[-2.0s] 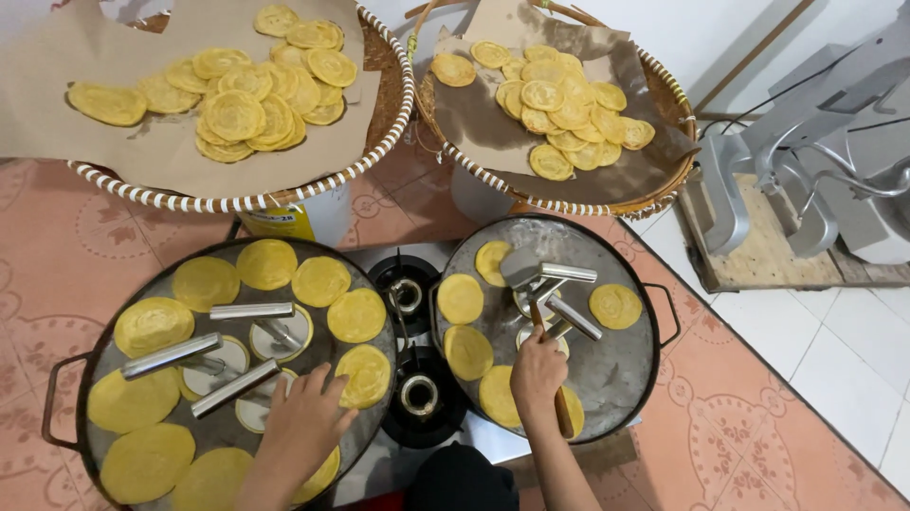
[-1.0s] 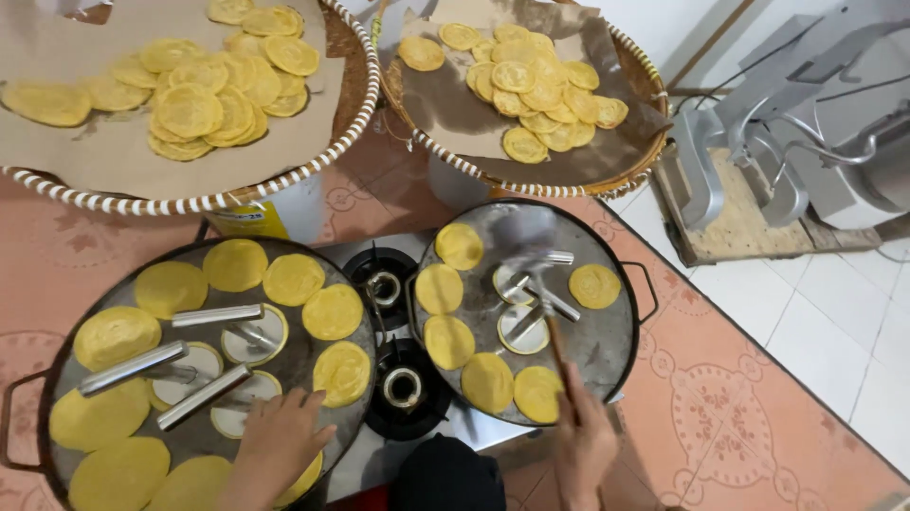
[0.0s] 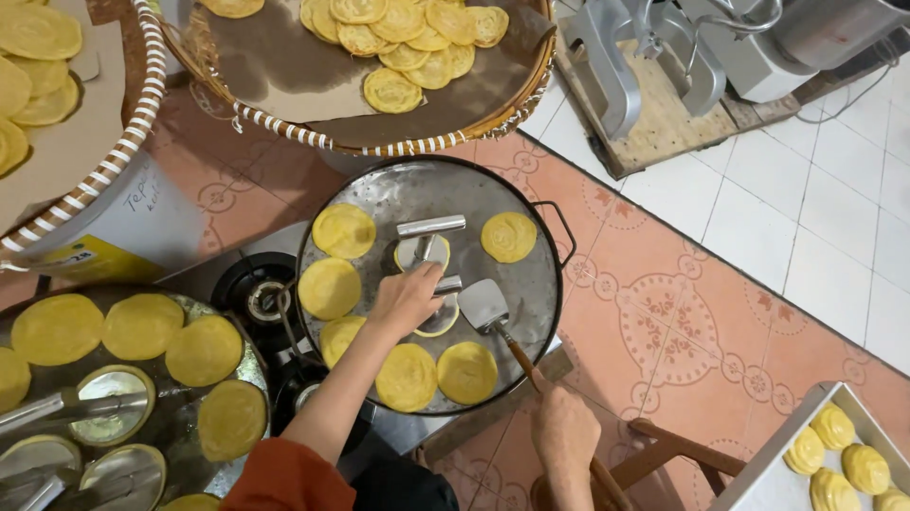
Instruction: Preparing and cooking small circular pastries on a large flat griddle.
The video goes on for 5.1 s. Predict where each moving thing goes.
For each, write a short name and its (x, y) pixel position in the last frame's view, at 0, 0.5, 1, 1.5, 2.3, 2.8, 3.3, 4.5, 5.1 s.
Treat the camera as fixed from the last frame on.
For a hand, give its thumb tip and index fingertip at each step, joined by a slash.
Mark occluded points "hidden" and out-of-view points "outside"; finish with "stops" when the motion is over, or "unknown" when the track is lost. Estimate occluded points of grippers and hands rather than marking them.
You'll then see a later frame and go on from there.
metal spatula with wooden handle: (529, 369) (518, 370) (516, 367) (491, 361) (552, 343) (573, 343) (564, 397) (610, 304) (520, 296)
round steel pastry press: (437, 301) (424, 302) (387, 297) (161, 420) (163, 438) (162, 445) (164, 445) (441, 303) (424, 298)
flat round yellow pastry: (435, 318) (435, 318) (435, 318) (435, 318) (486, 299) (493, 304) (486, 329) (509, 334) (509, 334)
left hand: (440, 297)/(437, 277) (423, 305)/(417, 286) (372, 304)/(357, 296) (130, 454)/(98, 465) (115, 478)/(86, 489) (118, 481)/(85, 489) (122, 479)/(90, 497) (471, 298)/(449, 279) (412, 240)/(407, 224)
right hand: (541, 402)/(540, 381) (539, 406)/(525, 368) (546, 386)/(530, 367) (510, 372)/(498, 355) (569, 356)/(574, 359) (595, 386)/(582, 349) (583, 435)/(573, 398) (633, 338)/(625, 308) (534, 310)/(527, 291)

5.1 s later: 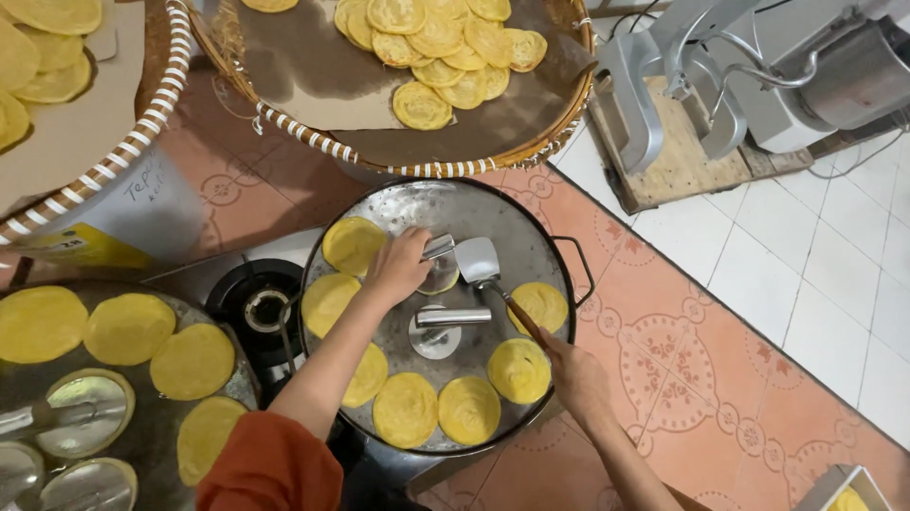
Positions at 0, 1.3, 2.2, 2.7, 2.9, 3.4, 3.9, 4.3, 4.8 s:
metal spatula with wooden handle: (535, 331) (534, 321) (569, 347) (565, 325) (571, 330) (586, 316) (499, 286) (558, 275) (603, 374)
round steel pastry press: (434, 260) (431, 258) (326, 260) (82, 466) (107, 463) (108, 466) (88, 481) (82, 480) (71, 504)
flat round yellow pastry: (354, 246) (354, 246) (354, 246) (354, 246) (354, 246) (354, 246) (382, 255) (472, 213) (492, 200)
flat round yellow pastry: (437, 281) (437, 281) (437, 281) (492, 239) (478, 285) (511, 251) (526, 247) stops
left hand: (431, 261)/(427, 243) (427, 264)/(420, 246) (302, 265)/(293, 272) (45, 507)/outside (56, 505)/outside outside/(63, 499) (53, 507)/(37, 509) outside outside
right hand: (549, 348)/(543, 325) (555, 342)/(546, 319) (592, 359)/(571, 341) (585, 373)/(575, 348) (584, 369)/(572, 344) (603, 340)/(597, 331) (519, 308)/(513, 290) (572, 294)/(569, 285) (620, 392)/(614, 375)

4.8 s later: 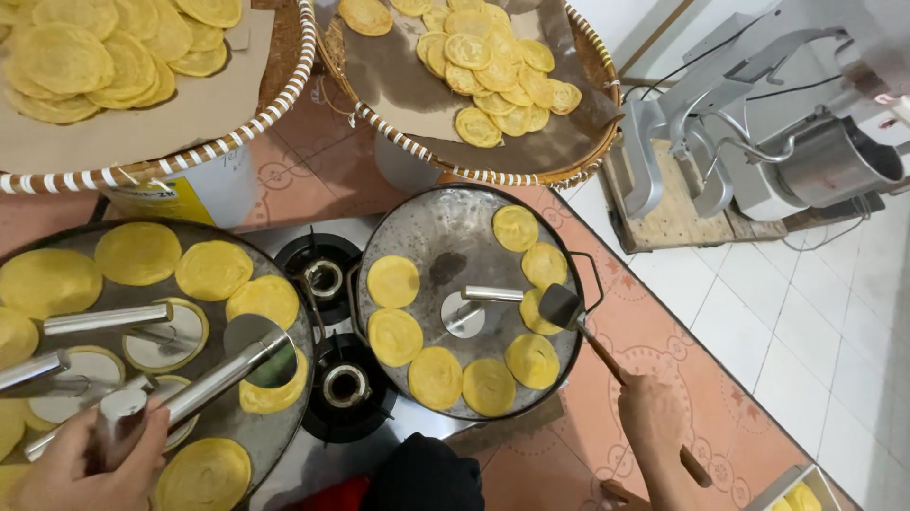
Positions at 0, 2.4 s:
metal spatula with wooden handle: (614, 369) outside
round steel pastry press: (202, 390) (659, 374)
left hand: (161, 411)/(149, 417) outside
right hand: (630, 384)/(623, 371) outside

